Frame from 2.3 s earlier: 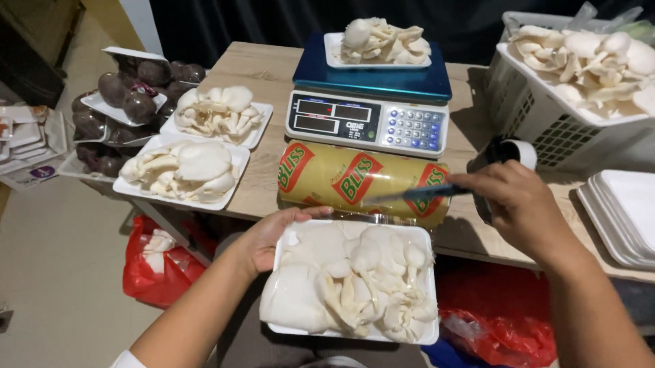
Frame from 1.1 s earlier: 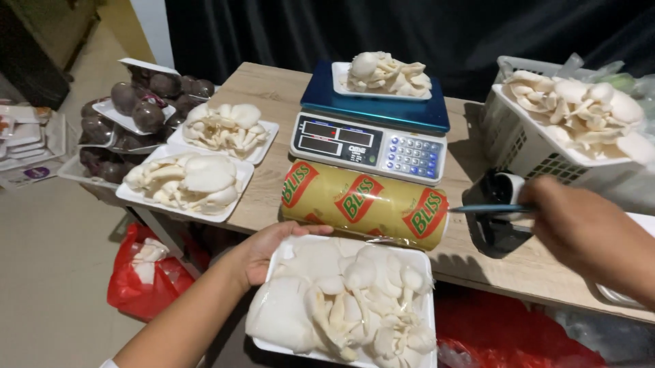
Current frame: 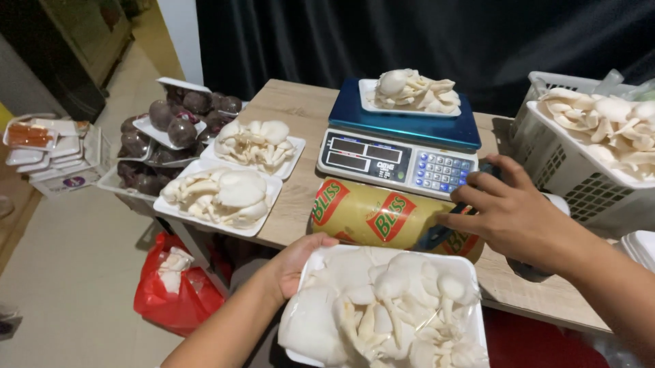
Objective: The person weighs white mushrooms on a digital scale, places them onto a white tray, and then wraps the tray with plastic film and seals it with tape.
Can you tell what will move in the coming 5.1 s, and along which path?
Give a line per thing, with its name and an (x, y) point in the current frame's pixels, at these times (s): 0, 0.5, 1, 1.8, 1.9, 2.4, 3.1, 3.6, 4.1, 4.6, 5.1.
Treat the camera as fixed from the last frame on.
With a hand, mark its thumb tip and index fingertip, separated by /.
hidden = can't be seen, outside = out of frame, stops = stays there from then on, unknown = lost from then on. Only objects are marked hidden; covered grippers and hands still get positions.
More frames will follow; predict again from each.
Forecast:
white tray of mushrooms in plastic film: (384, 309) (381, 297) (341, 319) outside outside outside outside (389, 366) outside (382, 362) (386, 358)
blue utility knife: (440, 232) (369, 226) (355, 260) (411, 250) stops
left hand: (336, 246)/(363, 258) (329, 245)/(357, 260) (284, 262)/(312, 265) (369, 303)/(389, 306) (372, 306)/(391, 309) (362, 312)/(383, 312) (359, 307)/(377, 310) (347, 331)/(354, 316) (450, 335)/(447, 325) (410, 315)/(409, 326) (409, 308)/(379, 322)
right hand: (479, 216)/(441, 217) (398, 208)/(376, 207) (387, 278)/(383, 259) (442, 309)/(402, 319) (449, 317)/(411, 330) (446, 344)/(436, 352) (457, 330)/(454, 340) (446, 324)/(448, 334) (443, 327)/(445, 334) outside outside

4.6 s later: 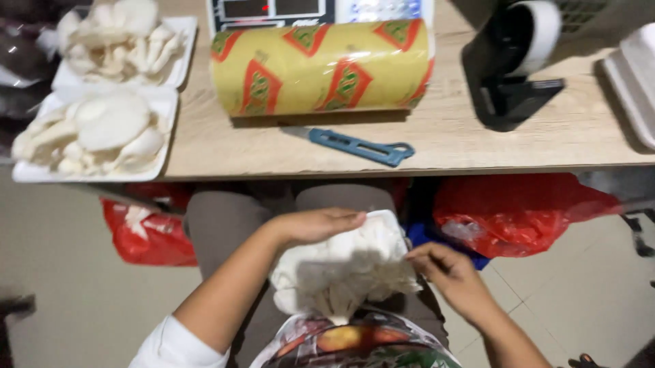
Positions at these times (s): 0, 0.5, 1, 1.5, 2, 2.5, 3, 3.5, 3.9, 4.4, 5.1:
white tray of mushrooms in plastic film: (346, 266) (347, 264) (347, 261) (363, 246) (364, 291) (366, 296) (372, 293) (392, 292) (390, 307) (370, 301) (352, 314)
left hand: (364, 217)/(371, 222) (363, 209)/(334, 232) (355, 210)/(331, 232) (338, 197)/(348, 215) (350, 257)/(368, 235) (347, 292)/(349, 277) (353, 280)/(336, 273) (377, 306)/(388, 257) (378, 302)/(390, 271) (347, 297)/(362, 260) (319, 293)/(305, 286)
right hand: (416, 259)/(407, 259) (422, 256)/(419, 268) (444, 248)/(441, 257) (457, 218)/(457, 226) (402, 251)/(419, 258) (426, 257)/(431, 260) (417, 306)/(429, 274) (456, 313)/(451, 287) (446, 302)/(447, 302) (396, 218)/(397, 216) (418, 259)/(396, 256)

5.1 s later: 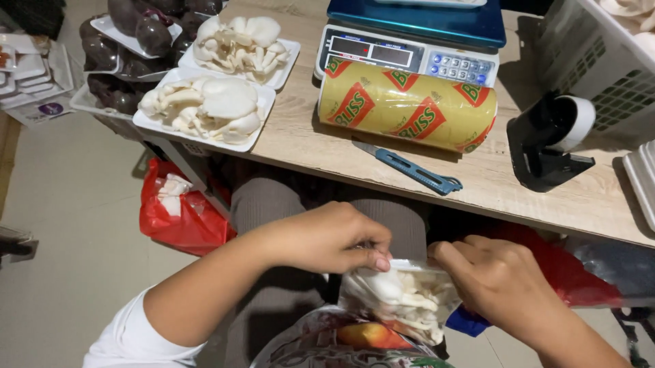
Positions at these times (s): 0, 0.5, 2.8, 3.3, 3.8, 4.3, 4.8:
white tray of mushrooms in plastic film: (401, 298) (412, 302) hidden (337, 247) (394, 231) (403, 269) (397, 269)
left hand: (387, 267)/(372, 262) (396, 239)/(382, 245) (370, 244)/(381, 227) (299, 216)/(306, 218) (298, 244)/(343, 231) (346, 242)/(344, 210) (360, 224)/(364, 214)
right hand: (459, 270)/(443, 262) (438, 246)/(453, 260) unknown

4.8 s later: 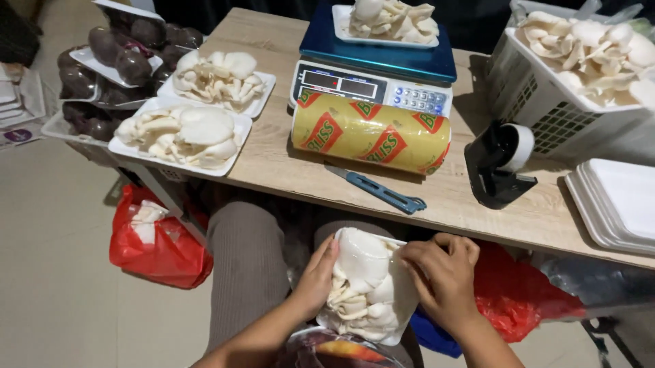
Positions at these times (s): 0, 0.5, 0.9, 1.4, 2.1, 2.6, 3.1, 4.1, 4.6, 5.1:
white tray of mushrooms in plastic film: (368, 286) (368, 287) (373, 294) (374, 297) (381, 297) (388, 300) (378, 299) (386, 300) stops
left hand: (333, 243)/(338, 235) (332, 249)/(338, 235) (365, 255)/(367, 241) (370, 256)/(363, 253) (360, 293)/(363, 273) (369, 291)/(357, 285) (355, 266)/(348, 264) (364, 243)/(361, 249) (366, 245)/(361, 253) (364, 250)/(363, 254)
right hand: (408, 260)/(402, 254) (395, 255)/(395, 260) (402, 250)/(402, 266) (400, 255)/(399, 267) (400, 263)/(397, 269) (406, 269)/(403, 277) (385, 267)/(391, 277) (430, 275)/(424, 273) (428, 280)/(424, 278) (413, 281)/(421, 275)

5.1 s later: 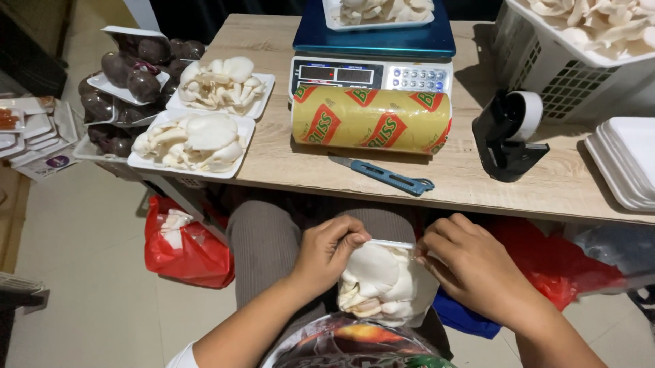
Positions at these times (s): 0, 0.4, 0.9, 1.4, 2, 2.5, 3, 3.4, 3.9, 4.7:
white tray of mushrooms in plastic film: (387, 283) (389, 286) (392, 286) (396, 287) (396, 289) (401, 282) (389, 277) (388, 278) (385, 278) (386, 287)
left hand: (363, 233)/(365, 237) (368, 239)/(367, 243) (371, 252)/(370, 254) (376, 266)/(373, 272) (371, 257)/(366, 261) (371, 233)/(368, 240) (368, 226)/(364, 233) (366, 216)/(364, 225) (362, 214)/(358, 224) (370, 237)/(368, 244)
right hand: (418, 260)/(426, 254) (434, 256)/(432, 261) (450, 268)/(427, 261) (445, 278)/(435, 269) (448, 254)/(455, 269) (442, 251)/(422, 241) (432, 229)/(434, 240) (433, 214)/(428, 224) (427, 215)/(424, 225) (403, 240)/(412, 248)

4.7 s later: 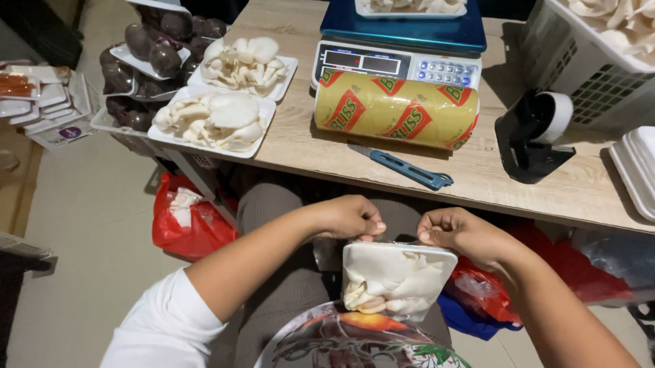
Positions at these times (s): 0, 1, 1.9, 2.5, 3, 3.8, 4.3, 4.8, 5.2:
white tray of mushrooms in plastic film: (395, 279) (394, 290) (393, 283) (400, 296) (401, 301) (392, 301) (393, 301) (402, 300) (405, 297)
left hand: (382, 229)/(378, 235) (386, 261)/(384, 265) (386, 247)/(398, 244) (365, 268)/(383, 258) (392, 278)/(397, 274) (389, 279)/(397, 281) (392, 274)/(396, 279) (396, 260)/(397, 264) (396, 260)/(396, 263)
right hand: (416, 234)/(425, 242) (418, 278)/(411, 273) (444, 247)/(415, 246) (446, 304)/(420, 285) (416, 290)/(409, 292) (430, 271)/(433, 268) (427, 268)/(430, 268) (409, 270)/(409, 279) (412, 249)/(415, 264)

